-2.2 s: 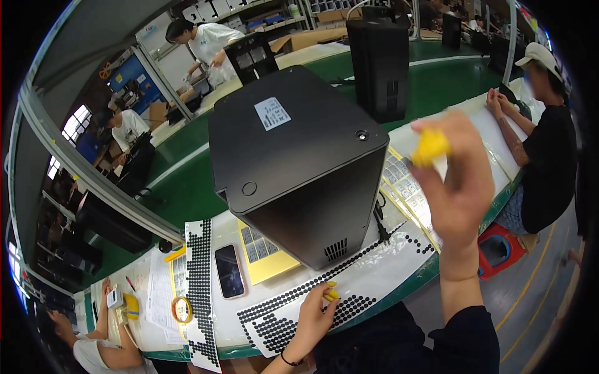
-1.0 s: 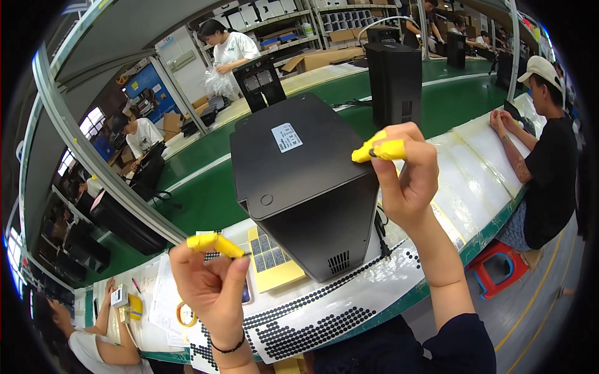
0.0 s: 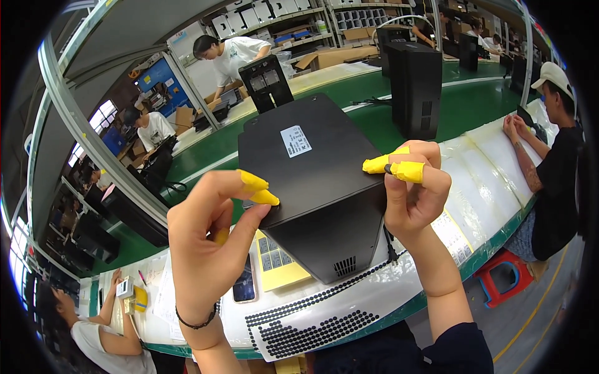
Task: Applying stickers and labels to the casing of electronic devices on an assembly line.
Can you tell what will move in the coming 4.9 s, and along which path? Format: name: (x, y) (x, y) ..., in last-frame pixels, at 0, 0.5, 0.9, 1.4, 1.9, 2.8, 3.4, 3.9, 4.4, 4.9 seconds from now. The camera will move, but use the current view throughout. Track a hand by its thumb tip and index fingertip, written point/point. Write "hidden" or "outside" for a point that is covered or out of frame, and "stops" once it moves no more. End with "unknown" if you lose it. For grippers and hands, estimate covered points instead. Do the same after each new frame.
black tower-shaped appliance: (314, 187) (314, 187) (314, 187) (314, 187) (314, 187) (313, 180) (304, 181) (309, 179) (274, 131) (295, 115)
small round black rubber pad: (276, 205) (279, 206) (278, 206) (277, 207) (276, 207) (276, 207) (276, 207) (270, 206) (242, 174) hidden
left hand: (262, 210)/(251, 187) (271, 235)/(271, 232) (272, 236)/(269, 237) (273, 232)/(266, 231) (243, 119)/(229, 97) (230, 130)/(238, 104) (169, 178)/(190, 124) (349, 271)/(375, 256) (312, 196)/(324, 182) (323, 199)/(329, 178)
right hand: (377, 171)/(401, 168) (335, 93)/(339, 88) (316, 93)/(324, 91) (330, 102)/(331, 102) (329, 95)/(317, 97) (331, 96)/(321, 100) (395, 145)/(380, 121) (361, 177)/(352, 122) (300, 152)/(303, 113) (288, 101)/(286, 84)

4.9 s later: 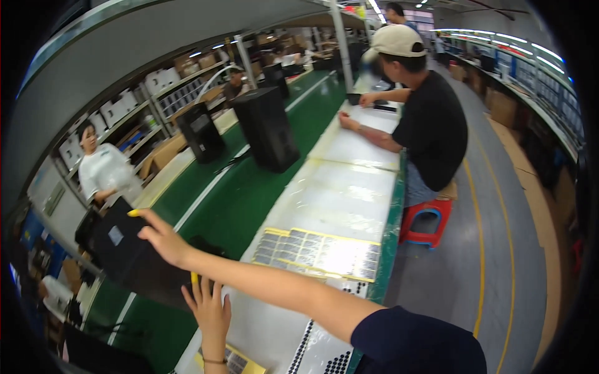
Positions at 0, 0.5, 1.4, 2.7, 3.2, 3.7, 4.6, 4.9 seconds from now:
black tower-shaped appliance: (150, 257) (168, 249) (152, 272) stops
left hand: (226, 300)/(218, 280) (261, 348)/(254, 329) (270, 346)/(254, 336) stops
right hand: (141, 234)/(133, 216) (133, 204)/(142, 186) (240, 328)/(230, 315) (243, 323)/(234, 318) (244, 325)/(234, 316) (244, 325)/(231, 319) stops

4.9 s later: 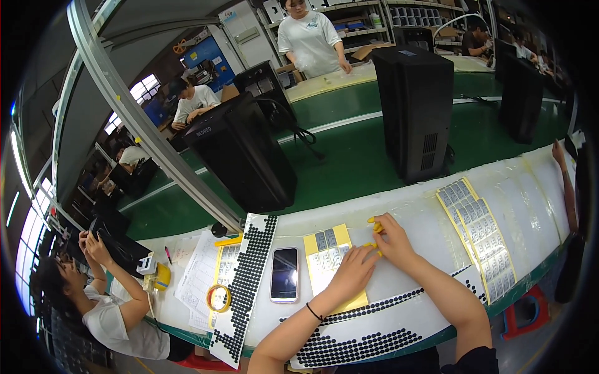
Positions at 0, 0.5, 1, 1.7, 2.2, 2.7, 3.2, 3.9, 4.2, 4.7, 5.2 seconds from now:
black tower-shaped appliance: (243, 155) (243, 155) (243, 155) (243, 155) (243, 155) (243, 155) (243, 155) (301, 133) (306, 127) (334, 116) (349, 223)
yellow sheet of silver labels: (332, 267) (343, 271) (357, 281) (359, 283) (357, 283) (358, 287) (336, 274) (340, 279) stops
silver printed label: hidden hidden hidden hidden hidden (364, 251) (368, 226) (380, 215) (396, 184) hidden hidden
left hand: (373, 269)/(376, 255) (357, 257)/(337, 232) (364, 264)/(347, 234) (368, 259)/(354, 237) (366, 256)/(359, 243) (357, 252)/(358, 247) (324, 240)/(318, 232) (230, 104)/(218, 122) (233, 109)/(219, 120) (226, 158)/(230, 141) (252, 230)/(264, 206)
right hand: (376, 236)/(373, 225) (375, 232)/(375, 222) (369, 247)/(367, 235) (367, 244)/(369, 241) (372, 247)/(374, 242) (373, 250)/(372, 244) (378, 228)/(379, 224) (387, 216)/(391, 200) (398, 199)/(405, 182) (383, 118)/(399, 132) (384, 172)/(390, 175)

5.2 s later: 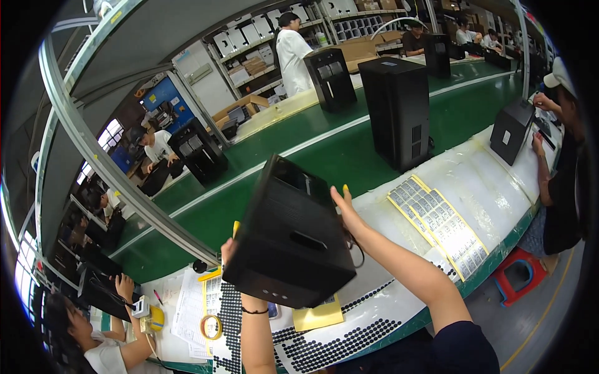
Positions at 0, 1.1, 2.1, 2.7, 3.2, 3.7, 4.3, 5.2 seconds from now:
black tower-shaped appliance: (290, 236) (351, 231) (357, 250) (349, 251) (350, 248) (355, 247) stops
silver printed label: hidden (328, 95) (367, 86) (365, 273) (364, 277) (366, 278) (366, 276) (365, 287)
left hand: (229, 257)/(235, 236) (335, 298)/(321, 261) (347, 342)/(280, 284) (351, 345)/(272, 287) (350, 348)/(259, 296) (349, 347)/(268, 290) (350, 343)/(276, 280) (356, 353)/(270, 273)
right hand: (334, 188)/(344, 188) (379, 117)/(361, 101) (372, 72)/(362, 39) (352, 269)/(320, 210) (350, 274)/(321, 227) (351, 273)/(319, 232) (350, 272)/(324, 239) (340, 271)/(326, 258)

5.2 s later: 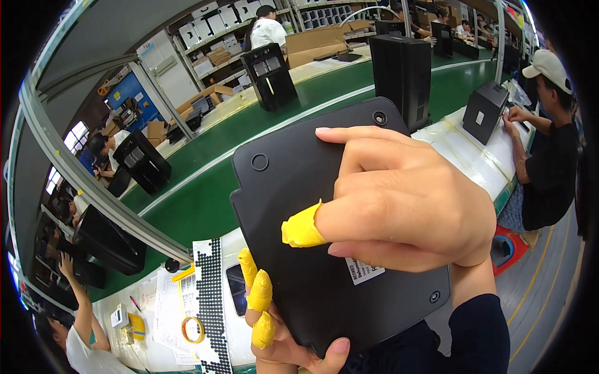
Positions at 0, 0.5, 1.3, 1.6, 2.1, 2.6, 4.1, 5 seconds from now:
black tower-shaped appliance: (338, 224) (339, 225) (327, 226) (314, 174) (301, 161) stops
silver printed label: (365, 266) (363, 272) (345, 237) (299, 155) (283, 104) stops
small round black rubber pad: hidden hidden hidden hidden hidden hidden (343, 102) (345, 119)
small round black rubber pad: hidden hidden hidden hidden hidden hidden (319, 259) (250, 156)
left hand: (358, 344)/(244, 265) (345, 340)/(229, 279) (341, 345)/(222, 296) (275, 249)/(212, 181) (285, 179)/(234, 160) (359, 322)/(358, 315) (319, 264)/(308, 262) (243, 163)/(233, 165)
right hand: (330, 251)/(315, 235) (332, 250)/(317, 247) (373, 302)/(322, 186) (449, 247)/(462, 230) (376, 309)/(371, 306) (374, 308)/(368, 305) (348, 105)/(353, 92) (353, 122)/(363, 113)

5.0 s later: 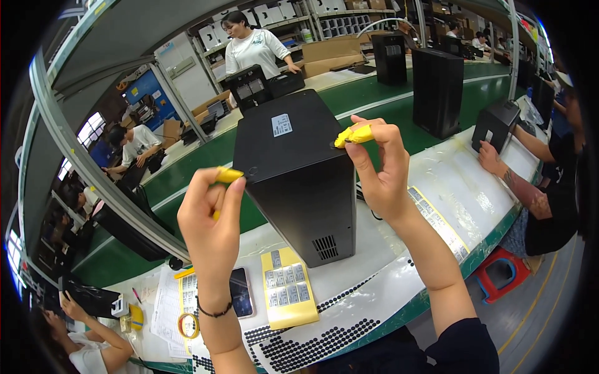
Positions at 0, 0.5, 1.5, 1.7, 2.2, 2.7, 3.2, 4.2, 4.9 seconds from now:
small round black rubber pad: (245, 176) (252, 166) (257, 168) (259, 170) (253, 172) stops
left hand: (238, 181)/(230, 183) (243, 170)/(235, 168) (254, 195)/(250, 179) (256, 196)/(249, 180) (229, 180)/(223, 164) (223, 119)/(214, 103) (233, 114)/(226, 99) (241, 120)/(238, 102) (220, 167)/(204, 138)
right hand: (345, 147)/(355, 140) (345, 152)/(357, 142) (302, 89)/(309, 86) (306, 92)/(310, 90) (301, 94)/(298, 88) (300, 93)/(294, 84) (299, 93)/(294, 84) (300, 92)/(295, 83) (349, 138)/(350, 118)

